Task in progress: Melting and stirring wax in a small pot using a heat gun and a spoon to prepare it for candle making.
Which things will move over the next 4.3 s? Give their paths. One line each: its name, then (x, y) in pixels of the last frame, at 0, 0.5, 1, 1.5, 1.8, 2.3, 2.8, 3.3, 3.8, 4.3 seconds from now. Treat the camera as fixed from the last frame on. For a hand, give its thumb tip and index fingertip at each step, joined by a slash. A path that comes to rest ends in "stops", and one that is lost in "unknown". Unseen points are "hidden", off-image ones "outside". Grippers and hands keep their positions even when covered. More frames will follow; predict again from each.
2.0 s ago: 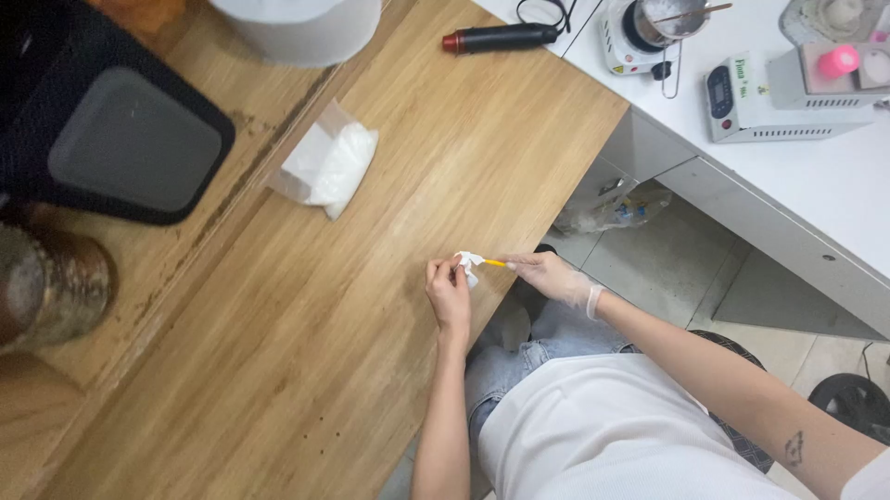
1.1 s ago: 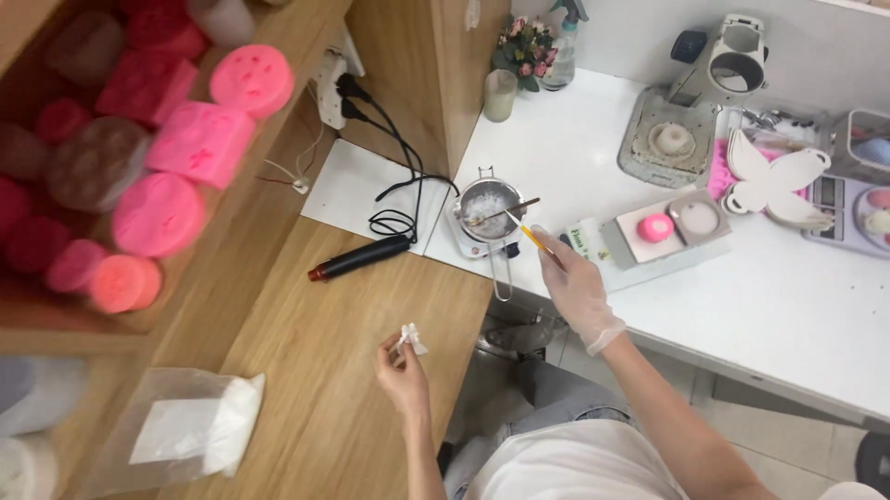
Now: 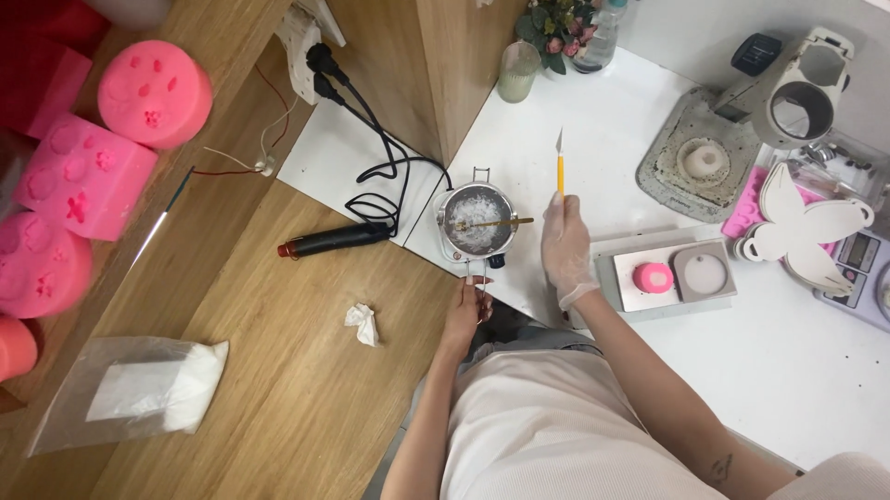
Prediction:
yellow sculpting tool with white tip: (560, 175) (467, 269) (748, 239) (709, 217) (661, 188) (684, 174) (691, 178) stops
left hand: (470, 278)/(489, 283) (469, 287)/(484, 285) (419, 298)/(424, 291) (378, 297)/(389, 311) (378, 309)/(394, 312) (410, 299)/(415, 308) (418, 299)/(421, 305) (416, 305)/(418, 311) (415, 313)/(419, 319) (417, 315)/(422, 320)
right hand: (554, 197)/(550, 217) (485, 287)/(475, 303) (744, 268)/(753, 261) (722, 224)/(720, 214) (675, 195)/(668, 191) (696, 182)/(700, 180) (697, 189)/(708, 177) (638, 207)/(635, 206) (612, 223)/(636, 208) (600, 223)/(628, 211)

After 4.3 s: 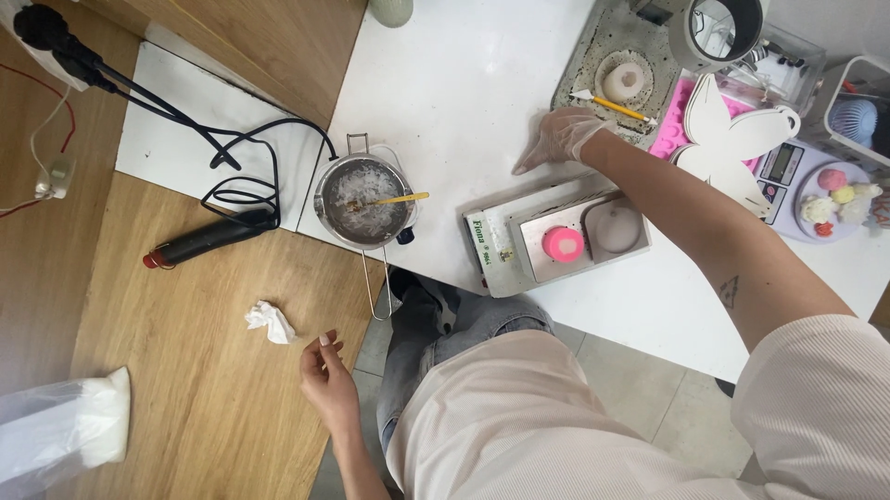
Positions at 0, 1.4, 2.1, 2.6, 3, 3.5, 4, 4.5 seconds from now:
left hand: (322, 338)/(332, 337) (332, 342)/(339, 333) (279, 338)/(292, 358) (292, 331)/(311, 323) (340, 330)/(296, 298) (352, 328)/(320, 296) (360, 332)/(334, 303) (361, 335)/(335, 309)
right hand: (520, 177)/(553, 153) (371, 217)/(380, 193) (415, 181)/(408, 163) (530, 136)/(502, 113) (523, 161)/(499, 145) (529, 169)/(511, 144) (518, 149)/(511, 130) (505, 141)/(499, 126)

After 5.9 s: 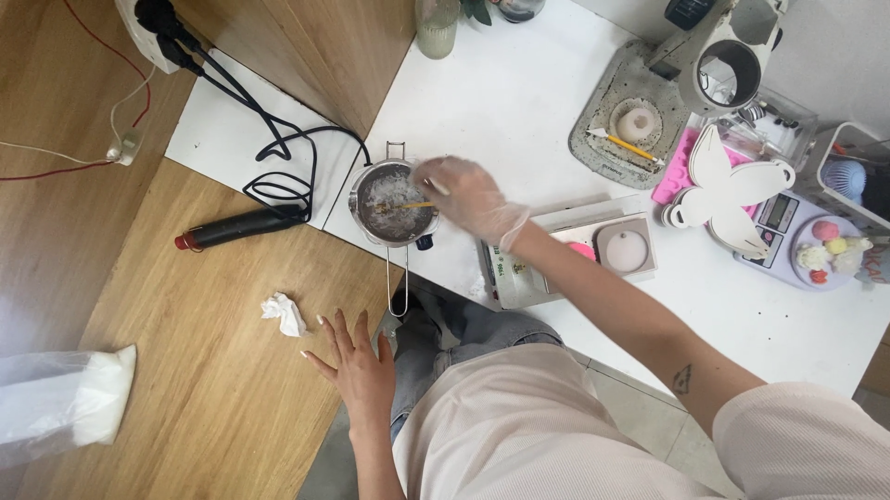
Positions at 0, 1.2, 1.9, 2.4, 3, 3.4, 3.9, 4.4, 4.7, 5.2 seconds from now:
right hand: (421, 188)/(416, 182) (509, 183)/(489, 172) (498, 197)/(482, 184) (487, 153)/(474, 133) (467, 150)/(458, 129) (456, 175)/(431, 155) (459, 170)/(444, 145) (457, 167)/(441, 143) (458, 179)/(439, 154) (461, 128)/(449, 119)

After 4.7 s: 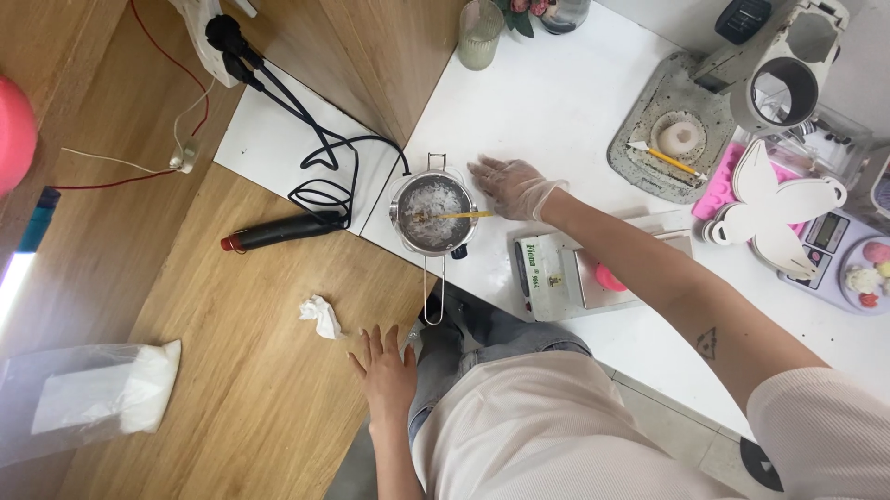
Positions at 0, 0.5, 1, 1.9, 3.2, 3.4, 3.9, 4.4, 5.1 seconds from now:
left hand: (407, 347)/(390, 327) (400, 343)/(384, 322) (397, 338)/(385, 314) (388, 340)/(376, 319) (393, 342)/(379, 322) (392, 339)/(377, 320) (395, 339)/(379, 319) stops
right hand: (491, 198)/(472, 172) (505, 154)/(493, 146) (437, 235)/(448, 228) (531, 176)/(557, 185) (545, 187)/(542, 173) (525, 135)/(535, 140) (454, 230)/(429, 218) (462, 226)/(456, 202) (597, 208)/(575, 211)

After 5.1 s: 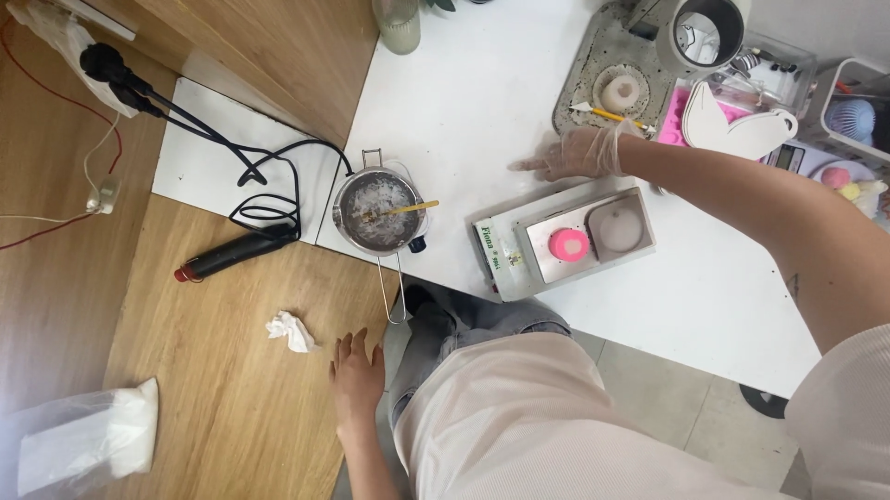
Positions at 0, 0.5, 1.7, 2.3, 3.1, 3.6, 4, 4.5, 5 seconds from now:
gold stirring spoon: (400, 210) (400, 210) (400, 210) (401, 206) (403, 200) (405, 207) (408, 215) (414, 193) (417, 204)
small steel melting pot with wire handle: (378, 210) (378, 210) (378, 210) (378, 210) (378, 210) (378, 210) (400, 228) (391, 228) (386, 226)
left hand: (379, 347)/(362, 328) (380, 348)/(363, 330) (384, 348)/(366, 331) (369, 356)/(352, 336) (278, 470)/(257, 425) (350, 336)/(335, 318) (416, 292)/(423, 288) (404, 298)/(379, 287) (389, 299)/(371, 284)
right hand: (560, 175)/(538, 181) (556, 167)/(514, 164) (532, 120)/(531, 115) (374, 225)/(366, 212) (397, 223)/(430, 204) (412, 219)/(420, 216) (393, 228)/(394, 225) (403, 230)/(403, 218) (397, 223)/(396, 226)

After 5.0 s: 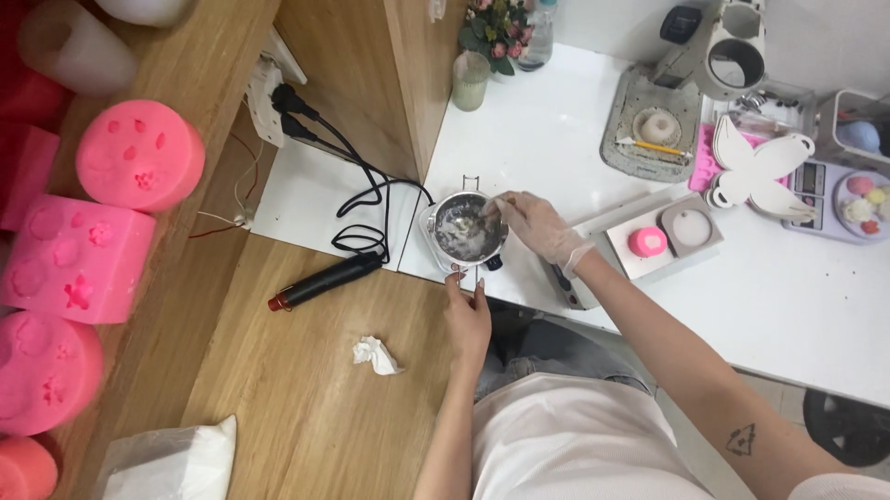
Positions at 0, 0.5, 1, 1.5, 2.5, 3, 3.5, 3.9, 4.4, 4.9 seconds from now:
left hand: (481, 287)/(462, 275) (483, 283)/(466, 271) (481, 285)/(463, 274) (482, 287)/(462, 274) (476, 288)/(453, 273) (470, 288)/(450, 268) (464, 284)/(445, 261) stops
right hand: (500, 205)/(493, 213) (503, 223)/(496, 232) (500, 213)/(496, 213) (502, 227)/(494, 223) (497, 222)/(493, 219) (493, 226)/(495, 218) (487, 225)/(491, 219) (479, 219)/(481, 212) (490, 201)/(494, 207) (479, 205)/(477, 210)

